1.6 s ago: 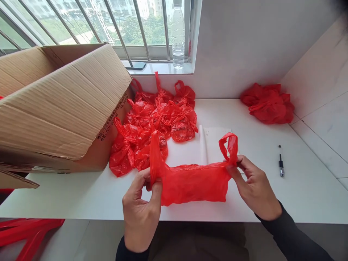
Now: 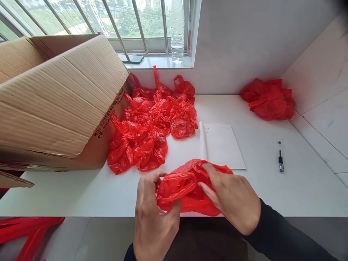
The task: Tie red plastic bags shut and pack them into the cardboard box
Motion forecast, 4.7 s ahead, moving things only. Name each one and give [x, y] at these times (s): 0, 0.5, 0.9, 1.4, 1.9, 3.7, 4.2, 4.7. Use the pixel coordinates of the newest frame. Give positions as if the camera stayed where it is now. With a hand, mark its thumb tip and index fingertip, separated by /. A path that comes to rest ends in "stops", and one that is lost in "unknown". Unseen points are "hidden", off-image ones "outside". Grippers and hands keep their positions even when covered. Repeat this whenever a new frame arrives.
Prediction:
red plastic bag of sweets: [195, 188] [190, 191] [187, 193] [187, 197] [188, 201] [220, 218] [202, 207] [206, 216]
left hand: [170, 192]/[166, 175] [166, 196]/[164, 187] [158, 192]/[160, 182] [148, 195]/[150, 192] [154, 200]/[155, 195] unknown
right hand: [206, 181]/[203, 171] [196, 189]/[189, 185] [192, 188]/[188, 189] [204, 190]/[197, 188] unknown

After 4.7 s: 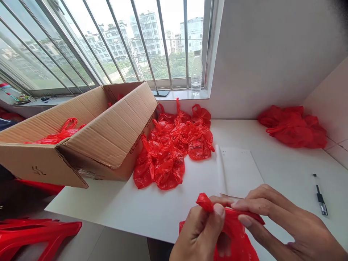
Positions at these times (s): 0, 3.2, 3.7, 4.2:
red plastic bag of sweets: [228, 233] [197, 159] [200, 164] [198, 160]

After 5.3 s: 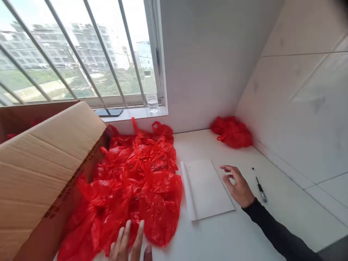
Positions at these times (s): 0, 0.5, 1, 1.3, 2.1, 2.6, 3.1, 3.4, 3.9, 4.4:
red plastic bag of sweets: [235, 138] [238, 134] [213, 187] outside outside outside outside outside outside outside
right hand: [224, 174]/[222, 168] [233, 139]/[236, 135] [245, 199]/[231, 182] outside/[214, 252] [212, 256]/[205, 257] [213, 258]/outside outside [215, 258]/outside [227, 238]/[221, 238] outside

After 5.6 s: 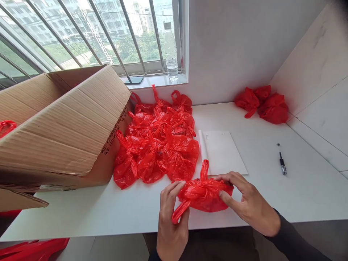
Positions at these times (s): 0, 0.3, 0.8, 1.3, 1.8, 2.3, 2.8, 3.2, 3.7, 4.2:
red plastic bag of sweets: [206, 194] [203, 193] [202, 196] [199, 198] [203, 198] [201, 215] [195, 204] [198, 208] [199, 208] [207, 205]
left hand: [185, 202]/[186, 186] [175, 196]/[174, 192] [166, 197]/[168, 190] [167, 200]/[168, 196] [178, 210]/[168, 211] [180, 203]/[179, 204] [186, 205]/[174, 194] [177, 194]/[175, 213] [181, 195]/[182, 184] [186, 195]/[181, 177]
right hand: [222, 190]/[217, 183] [229, 184]/[226, 183] [232, 182]/[230, 178] [235, 189]/[233, 172] [227, 213]/[211, 215] [216, 214]/[213, 215] [200, 200]/[204, 202] [210, 208]/[204, 208] [216, 204]/[210, 208] [232, 214]/[225, 215]

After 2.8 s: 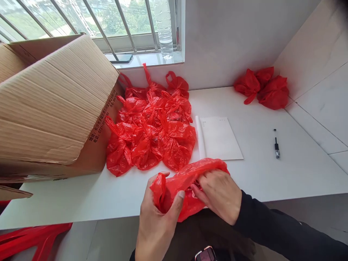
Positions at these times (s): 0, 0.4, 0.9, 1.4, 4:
red plastic bag of sweets: [190, 188] [193, 192] [194, 192] [202, 189] [158, 202]
left hand: [181, 190]/[169, 180] [172, 180]/[170, 199] [176, 181]/[177, 170] [180, 181]/[176, 163] [203, 195]/[209, 193]
right hand: [195, 185]/[199, 186] [204, 192]/[198, 192] [210, 188]/[205, 191] [225, 196]/[219, 197] [184, 231]/[151, 217]

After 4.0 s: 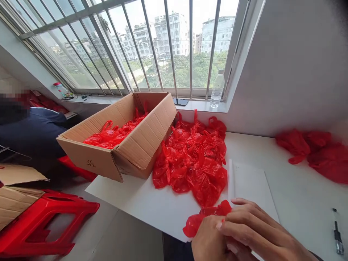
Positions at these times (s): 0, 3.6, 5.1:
red plastic bag of sweets: [208, 220] [211, 183] [192, 196]
left hand: [238, 235]/[242, 235] [192, 178]/[194, 168] [187, 202]/[191, 186]
right hand: [233, 243]/[219, 224] [234, 174]/[235, 173] [203, 209]/[196, 193]

